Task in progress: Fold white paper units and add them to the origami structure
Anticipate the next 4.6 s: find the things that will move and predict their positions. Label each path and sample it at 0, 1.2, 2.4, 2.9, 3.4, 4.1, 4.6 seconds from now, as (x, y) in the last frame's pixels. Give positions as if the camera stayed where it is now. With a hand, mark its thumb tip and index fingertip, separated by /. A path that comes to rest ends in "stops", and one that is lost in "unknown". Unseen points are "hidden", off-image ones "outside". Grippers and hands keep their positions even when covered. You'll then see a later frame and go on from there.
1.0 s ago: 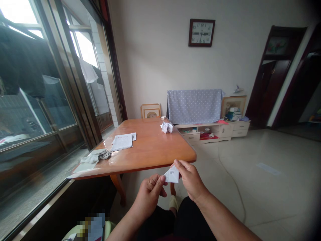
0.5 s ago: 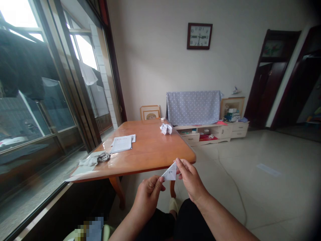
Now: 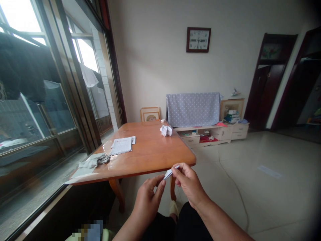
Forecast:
folded white paper unit: (169, 173) (166, 175) (165, 179) (167, 179) (166, 177) (165, 182) (163, 183)
left hand: (165, 184)/(167, 176) (159, 180)/(162, 172) (164, 182)/(165, 173) (166, 178)/(168, 179) (163, 175)/(163, 179) (162, 175)/(162, 183) (159, 171)/(160, 179)
right hand: (174, 168)/(174, 169) (169, 179)/(168, 171) (170, 174)/(169, 182) (168, 177)/(169, 179) (166, 184)/(164, 192) (165, 190)/(164, 197) (165, 191)/(165, 198)

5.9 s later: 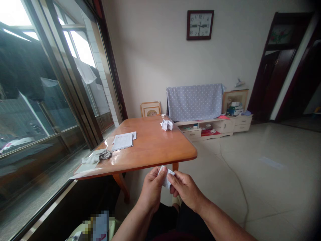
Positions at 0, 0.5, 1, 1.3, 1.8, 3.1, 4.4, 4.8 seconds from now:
folded white paper unit: (168, 177) (168, 178) (169, 174) (170, 174) (171, 171) (168, 175) (173, 179) (175, 181)
left hand: (165, 169)/(168, 178) (167, 169)/(169, 180) (166, 168)/(167, 178) (166, 167)/(167, 178) (167, 166)/(168, 176) (163, 166)/(164, 174) (172, 170)/(171, 178) (175, 171)/(172, 177)
right hand: (170, 175)/(170, 185) (174, 173)/(174, 185) (168, 179)/(166, 187) (168, 179)/(166, 189) (171, 175)/(169, 186) (169, 179)/(168, 190) (175, 169)/(174, 175) (175, 169)/(175, 173)

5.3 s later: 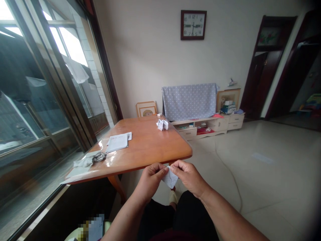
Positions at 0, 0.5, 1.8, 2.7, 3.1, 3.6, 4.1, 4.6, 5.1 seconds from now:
folded white paper unit: (170, 177) (169, 170) (166, 163) (165, 164) (164, 165) (165, 166) (166, 166) (167, 167) (169, 167)
left hand: (169, 168)/(168, 174) (162, 163)/(162, 168) (164, 163)/(163, 160) (162, 161)/(161, 162) (160, 161)/(159, 164) (161, 161)/(159, 167) (162, 162)/(159, 169) stops
right hand: (172, 167)/(171, 172) (177, 160)/(175, 165) (182, 157)/(180, 159) (171, 164)/(169, 171) (171, 166)/(167, 173) (167, 169)/(163, 172) (165, 171)/(161, 177) (162, 171)/(160, 178) (160, 171)/(159, 179)

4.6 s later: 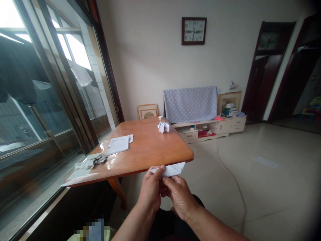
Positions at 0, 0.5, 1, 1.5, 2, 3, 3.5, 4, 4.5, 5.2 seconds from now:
folded white paper unit: (169, 170) (170, 170) (168, 165) (167, 149) (161, 137) (155, 133) (154, 133) (155, 133) (156, 132) (155, 131)
left hand: (164, 166)/(160, 172) (165, 166)/(162, 173) (163, 161)/(162, 166) (164, 146)/(162, 150) (159, 137)/(159, 138) (154, 133)/(153, 134) (153, 133)/(152, 135) (149, 131)/(151, 134) (153, 131)/(154, 136) (154, 131)/(154, 136)
right hand: (164, 175)/(161, 182) (162, 175)/(160, 182) (173, 166)/(169, 171) (175, 147)/(172, 154) (167, 135)/(165, 141) (156, 130)/(154, 132) (162, 127)/(158, 130) (157, 131)/(157, 133) (159, 130)/(158, 132) (156, 132)/(156, 134)

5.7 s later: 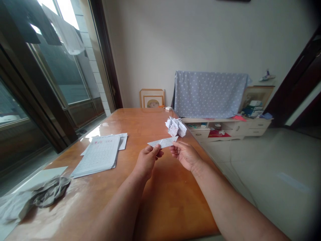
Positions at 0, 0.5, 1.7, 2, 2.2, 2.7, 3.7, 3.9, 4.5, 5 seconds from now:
folded white paper unit: (164, 143) (164, 143) (160, 149) (158, 151) (158, 153) (161, 148) (166, 147) stops
left hand: (161, 145)/(161, 151) (159, 145)/(160, 150) (158, 145)/(160, 146) (160, 147)/(159, 148) (153, 143)/(155, 146) (159, 143)/(162, 145) (159, 144)/(161, 146) (161, 146)/(162, 146) (163, 146)/(166, 147) (164, 147)/(165, 147)
right hand: (173, 142)/(172, 144) (172, 143)/(170, 145) (165, 149)/(166, 154) (163, 151)/(165, 156) (162, 152)/(164, 157) (167, 146)/(164, 151) (167, 148)/(164, 147) (167, 148)/(164, 147) (168, 149)/(165, 148) (169, 149)/(166, 150)

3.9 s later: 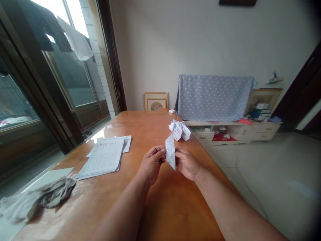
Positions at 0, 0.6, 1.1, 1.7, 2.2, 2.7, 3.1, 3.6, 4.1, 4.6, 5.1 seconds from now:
left hand: (166, 150)/(166, 150) (168, 151)/(170, 151) (168, 151)/(170, 151) (169, 156)/(167, 155) (169, 154)/(167, 153) (169, 153)/(165, 156) (168, 155)/(165, 154) (167, 155)/(166, 154) stops

